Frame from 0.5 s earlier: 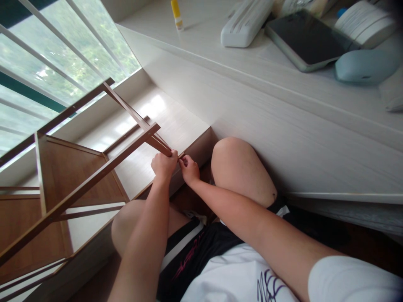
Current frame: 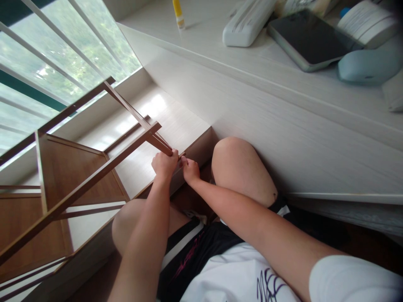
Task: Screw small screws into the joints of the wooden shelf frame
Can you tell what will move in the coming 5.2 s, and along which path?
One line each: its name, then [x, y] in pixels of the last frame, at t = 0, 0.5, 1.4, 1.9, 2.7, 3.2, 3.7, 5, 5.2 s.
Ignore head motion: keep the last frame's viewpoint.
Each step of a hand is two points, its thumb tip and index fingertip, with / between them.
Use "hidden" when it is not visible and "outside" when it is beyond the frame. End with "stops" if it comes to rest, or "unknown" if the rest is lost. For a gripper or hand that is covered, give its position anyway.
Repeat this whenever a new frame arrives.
left hand: [173, 150]/[170, 155] [180, 154]/[174, 157] [174, 163]/[174, 163] stops
right hand: [183, 157]/[180, 167] [184, 172]/[182, 166] [184, 162]/[187, 165] stops

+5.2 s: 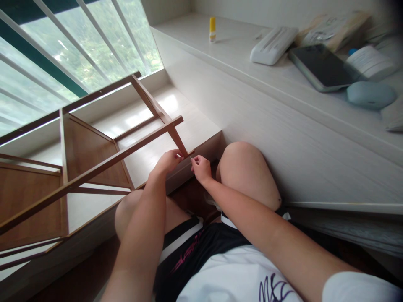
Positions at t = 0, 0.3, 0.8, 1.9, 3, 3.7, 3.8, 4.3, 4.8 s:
left hand: [183, 158]/[183, 158] [183, 158]/[183, 158] [184, 158]/[183, 157] [190, 161]/[193, 161] [192, 157]/[193, 157] stops

